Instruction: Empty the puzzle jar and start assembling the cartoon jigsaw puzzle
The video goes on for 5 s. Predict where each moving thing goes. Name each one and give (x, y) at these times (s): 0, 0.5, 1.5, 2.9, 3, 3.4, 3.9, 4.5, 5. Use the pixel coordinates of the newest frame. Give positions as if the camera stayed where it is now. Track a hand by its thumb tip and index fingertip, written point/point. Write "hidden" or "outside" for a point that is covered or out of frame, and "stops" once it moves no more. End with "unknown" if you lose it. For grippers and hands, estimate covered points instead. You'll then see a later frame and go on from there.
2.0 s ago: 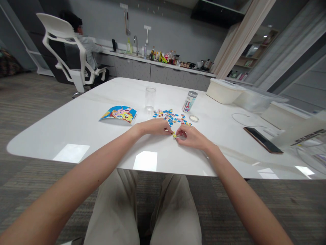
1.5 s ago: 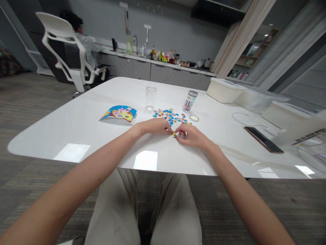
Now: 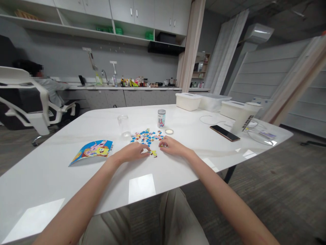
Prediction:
yellow puzzle piece: (160, 146) (161, 147) (157, 148) (155, 154) stops
left hand: (149, 154)/(150, 152) (148, 152)/(148, 152) (152, 148)/(153, 147) (151, 154)/(152, 155) (152, 154)/(152, 154) (149, 160)/(147, 158) (151, 161)/(150, 158) (154, 159)/(153, 156) (150, 160)/(148, 156)
right hand: (161, 149)/(159, 148) (164, 148)/(162, 148) (157, 150)/(159, 147) stops

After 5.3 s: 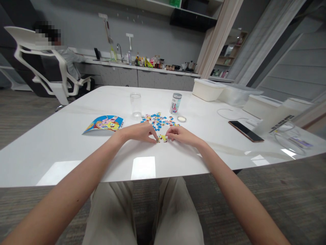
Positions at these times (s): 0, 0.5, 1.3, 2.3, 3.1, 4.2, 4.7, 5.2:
right hand: (166, 137)/(167, 137) (166, 136)/(167, 138) (163, 141)/(159, 137) (164, 141)/(159, 139) (164, 141)/(158, 140) (164, 142)/(159, 140) (167, 140)/(163, 136) (167, 142)/(163, 138)

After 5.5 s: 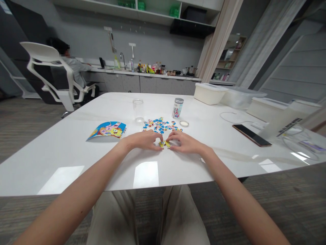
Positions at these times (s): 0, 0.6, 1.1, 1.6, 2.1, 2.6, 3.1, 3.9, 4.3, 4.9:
blue puzzle piece: hidden hidden (181, 134) (178, 134) (173, 137) (169, 138) (171, 136) (169, 138) stops
left hand: (161, 150)/(162, 143) (162, 150)/(162, 142) (164, 146)/(162, 143) (165, 146)/(161, 143) (164, 144)/(164, 136) (167, 141)/(166, 136) stops
right hand: (170, 149)/(166, 144) (180, 132)/(179, 129) (181, 135)/(179, 135) (181, 137)/(177, 135) (174, 137)/(173, 136) (170, 137)/(171, 136) (170, 136)/(171, 135) (169, 139)/(169, 136) stops

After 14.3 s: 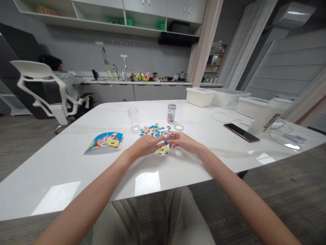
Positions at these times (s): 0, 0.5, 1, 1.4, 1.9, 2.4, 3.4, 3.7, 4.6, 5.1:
blue puzzle piece: (166, 142) (166, 141) (166, 141) (166, 141) (166, 140) (166, 141) (168, 139) (170, 140) (173, 141) (177, 139)
left hand: (164, 144)/(163, 142) (164, 144)/(163, 142) (164, 144)/(163, 141) (164, 143)/(163, 141) (164, 143)/(163, 141) (164, 143)/(163, 142) (158, 142)/(159, 139) (155, 140)/(156, 138) (154, 142)/(154, 141) (142, 137)/(141, 136)
right hand: (166, 143)/(167, 140) (168, 143)/(166, 139) (168, 142)/(166, 138) (168, 141)/(166, 138) (168, 142)/(167, 139) (167, 142)/(167, 139) (168, 141)/(168, 137) (168, 140)/(167, 137) (171, 140)/(171, 139) (179, 137)/(178, 136)

